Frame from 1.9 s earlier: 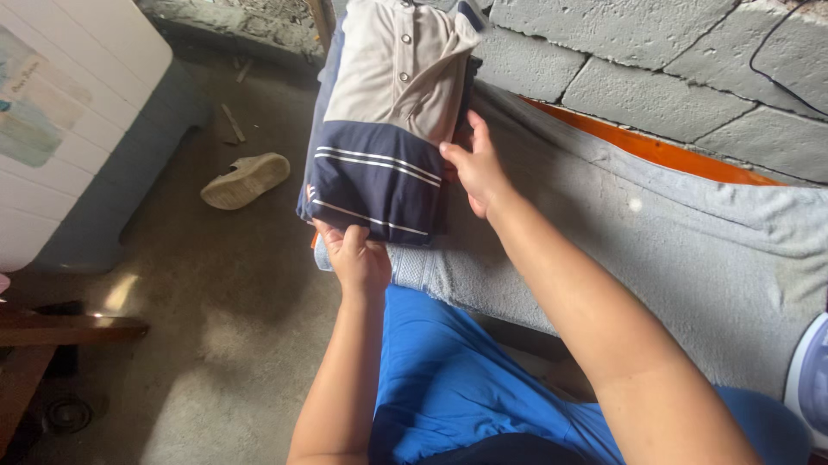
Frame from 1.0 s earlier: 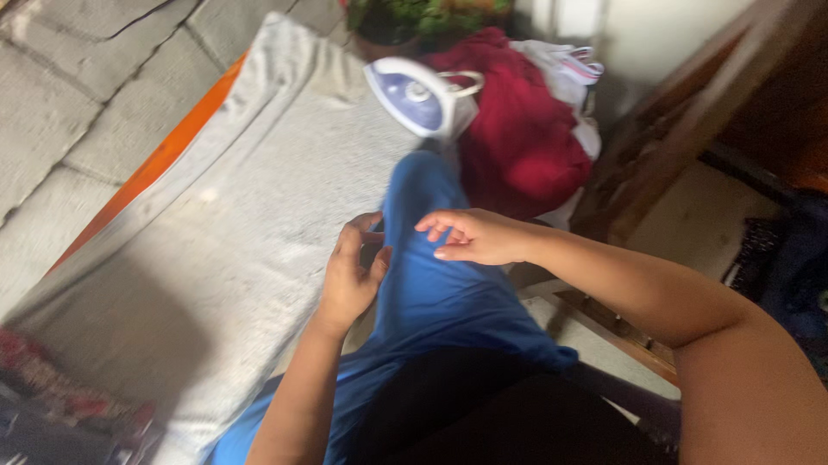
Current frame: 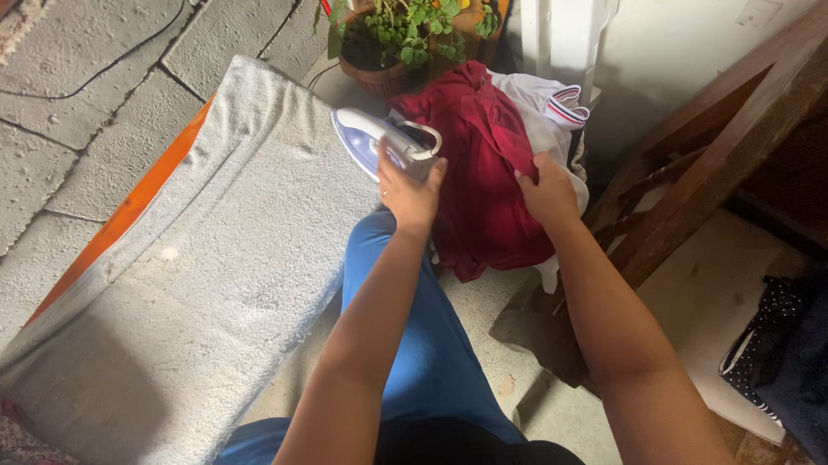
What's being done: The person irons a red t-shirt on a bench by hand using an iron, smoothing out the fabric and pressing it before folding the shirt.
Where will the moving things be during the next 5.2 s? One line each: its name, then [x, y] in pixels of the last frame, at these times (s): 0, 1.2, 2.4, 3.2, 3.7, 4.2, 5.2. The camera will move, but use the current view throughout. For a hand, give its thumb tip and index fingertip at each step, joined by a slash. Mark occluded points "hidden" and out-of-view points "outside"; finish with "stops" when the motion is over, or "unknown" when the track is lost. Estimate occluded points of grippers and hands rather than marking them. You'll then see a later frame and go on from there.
red t-shirt: [481, 168] [520, 151] [500, 398] [166, 361] [234, 325] stops
white and purple iron: [375, 142] [344, 152] [354, 140] stops
left hand: [445, 165]/[383, 139] [397, 141]/[358, 132] outside/[394, 419] outside [222, 393]/[178, 399] [236, 383]/[185, 387] [215, 395]/[201, 387]
right hand: [518, 174]/[534, 168] [595, 136]/[561, 118] [367, 235]/[337, 219] [163, 100]/[169, 112] [321, 245]/[322, 232] [314, 284]/[300, 260] [310, 283]/[300, 272]

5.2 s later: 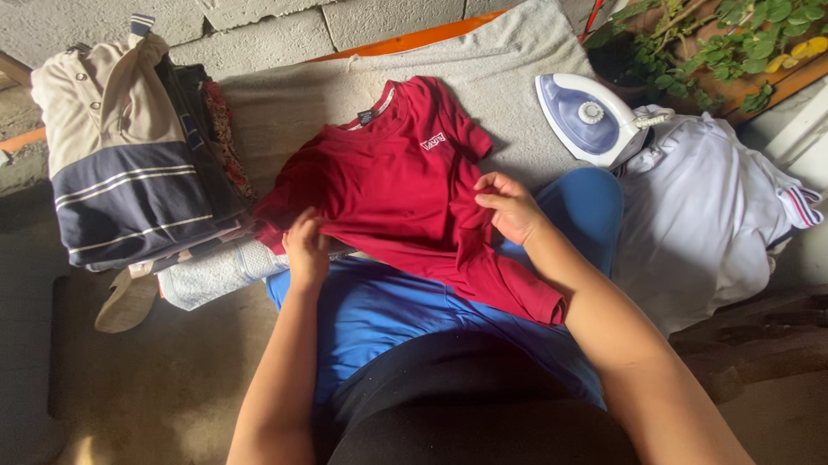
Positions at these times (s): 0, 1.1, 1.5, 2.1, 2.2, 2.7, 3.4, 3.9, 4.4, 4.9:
red t-shirt: [395, 187] [385, 205] [389, 219] [411, 187] [420, 192] [405, 218] [396, 227] stops
white and purple iron: [586, 118] [586, 118] [586, 118] [586, 118] [586, 118] [586, 118] [586, 118] [579, 138] [427, 148] [468, 176]
left hand: [328, 232]/[325, 219] [320, 203]/[320, 198] [413, 151]/[395, 124] [396, 133]/[382, 126] [401, 131]/[382, 122] [400, 138]/[394, 129] [421, 170]/[379, 139] [408, 173]/[378, 147] stops
right hand: [477, 200]/[478, 186] [477, 185]/[487, 165] [454, 187]/[464, 174] [484, 161]/[467, 124] [498, 164]/[490, 126] [466, 162]/[462, 139] [469, 171]/[472, 148] [579, 130]/[598, 114] [429, 145]/[430, 121] [469, 171]/[467, 148]

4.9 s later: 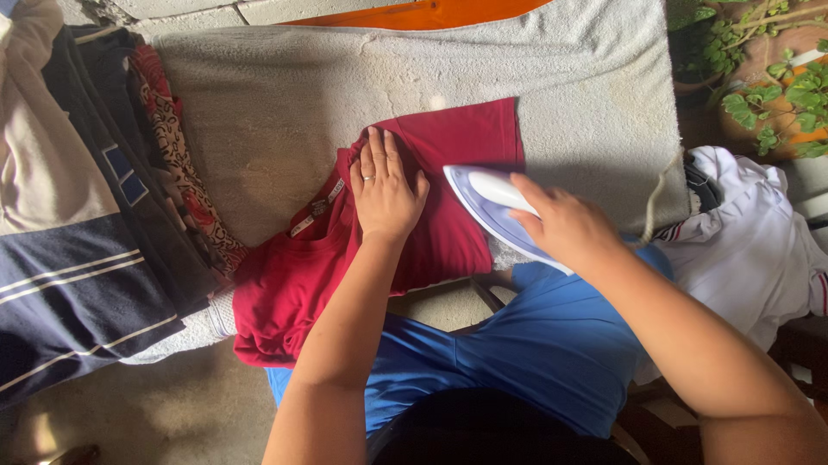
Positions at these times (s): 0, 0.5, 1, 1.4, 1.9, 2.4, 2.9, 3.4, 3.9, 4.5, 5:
red t-shirt: [395, 226] [395, 226] [395, 226] [395, 226] [395, 226] [395, 226] [395, 226] [397, 211] [371, 230] [424, 307] [422, 193]
white and purple iron: [507, 213] [461, 165] [550, 157] [650, 164] [653, 173] stops
light gray towel: [408, 93] [408, 93] [408, 93] [408, 93] [410, 87] [405, 78] [426, 29] stops
left hand: [421, 175]/[382, 132] [421, 176]/[383, 134] [422, 175]/[385, 134] [425, 175]/[390, 131] [420, 167]/[386, 121] [417, 150]/[381, 102] [418, 148]/[382, 99] [421, 157]/[416, 118] [287, 314]/[245, 292] outside [320, 212]/[294, 176]
right hand: [514, 217]/[515, 178] [468, 163]/[475, 128] [562, 150]/[577, 114] [658, 145]/[687, 109] [521, 37]/[530, 8] outside [514, 75]/[530, 53] [483, 183]/[497, 151] [453, 204]/[462, 154] [659, 279]/[665, 183] [593, 182]/[612, 137]

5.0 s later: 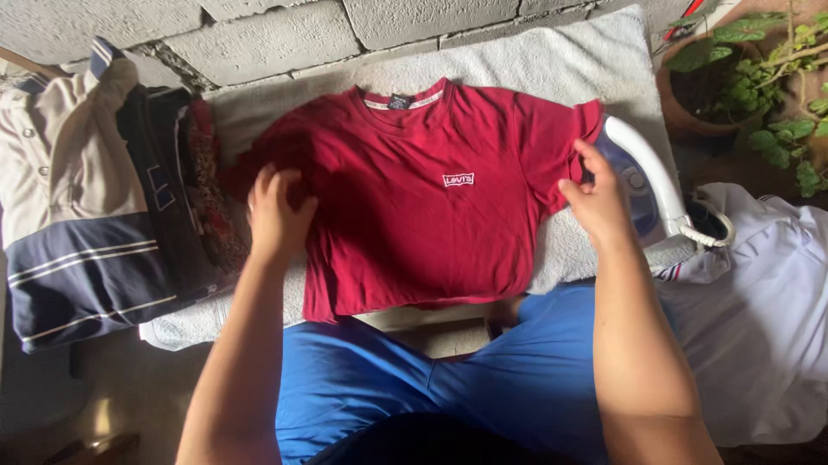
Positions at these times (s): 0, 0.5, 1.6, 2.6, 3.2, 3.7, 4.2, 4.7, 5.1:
white and purple iron: [634, 181] [634, 181] [634, 181] [476, 219] [480, 136] [496, 200] [475, 187] [396, 206] [382, 205]
left hand: [314, 205]/[293, 174] [330, 273]/[311, 266] [308, 274]/[291, 247] [410, 222]/[389, 183] [411, 221]/[386, 182] [412, 223]/[387, 183] [408, 224]/[378, 184] [380, 211]/[358, 183] [289, 185]/[265, 163]
right hand: [561, 182]/[577, 139] [534, 201]/[553, 163] [543, 236]/[562, 220] [488, 223]/[482, 182] [488, 132]/[485, 91] [503, 206]/[502, 164] [482, 185]/[480, 143] [409, 204]/[389, 174] [393, 208]/[376, 175]

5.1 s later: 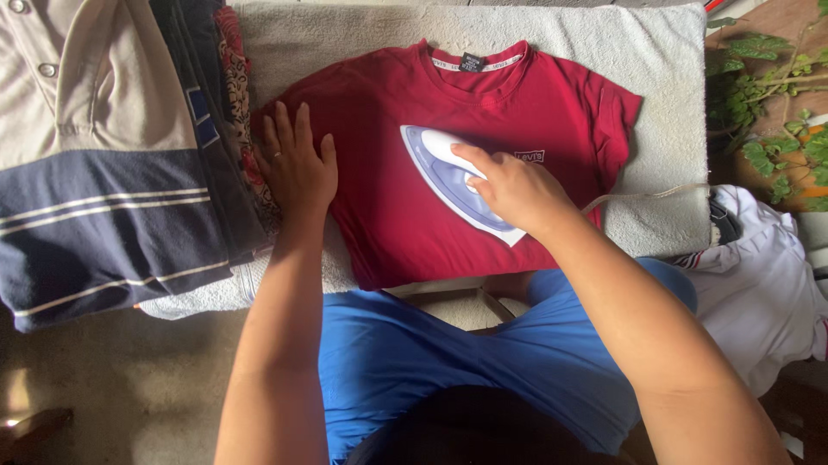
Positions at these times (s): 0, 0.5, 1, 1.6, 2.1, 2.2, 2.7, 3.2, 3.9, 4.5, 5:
red t-shirt: [453, 165] [453, 165] [453, 165] [453, 165] [453, 165] [453, 165] [453, 165] [468, 166] [459, 202] [510, 208] [480, 194]
white and purple iron: [463, 181] [404, 113] [434, 258] [433, 124] [528, 209] [562, 198] [703, 206] [723, 200] stops
left hand: [330, 136]/[302, 103] [324, 137]/[301, 105] [329, 138]/[303, 103] [338, 139]/[310, 103] [338, 137]/[312, 102] [337, 134]/[312, 99] [334, 132]/[308, 97] [341, 136]/[313, 100] [420, 92]/[414, 50] [569, 145]/[580, 123] [411, 156]/[377, 117]
right hand: [472, 185]/[459, 146] [407, 110]/[398, 66] [447, 278]/[420, 246] [430, 111]/[430, 65] [548, 222]/[527, 191] [577, 202]/[570, 166] [718, 203]/[745, 167] [599, 168]/[665, 135] [682, 200]/[672, 183] [713, 251]/[709, 242] [614, 185]/[624, 164]

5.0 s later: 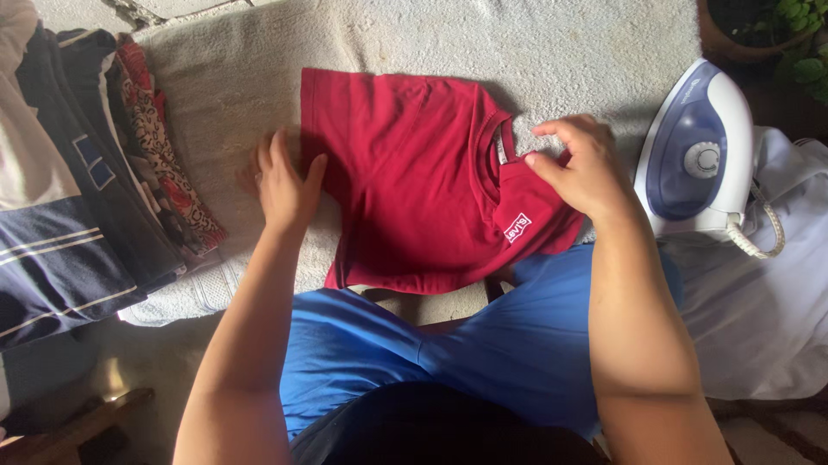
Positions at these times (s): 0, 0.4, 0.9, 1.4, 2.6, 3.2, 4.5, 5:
red t-shirt: [420, 181] [431, 175] [431, 175] [431, 175] [431, 175] [431, 175] [429, 169] [496, 354]
white and purple iron: [699, 152] [699, 152] [664, 119] [369, 167] [314, 162] [392, 125] [666, 148] [666, 148]
left hand: [323, 158]/[280, 127] [327, 166]/[304, 159] [326, 171]/[312, 169] [319, 169]/[306, 168] [309, 170]/[300, 168] [307, 170]/[296, 165] [368, 179]/[348, 165] [259, 415]/[293, 362]
right hand: [535, 156]/[541, 131] [699, 134]/[737, 92] [681, 109]/[730, 65] [371, 161]/[370, 120] [329, 150]/[324, 110] [410, 107]/[418, 69] [530, 250]/[544, 213] [636, 342]/[658, 285]

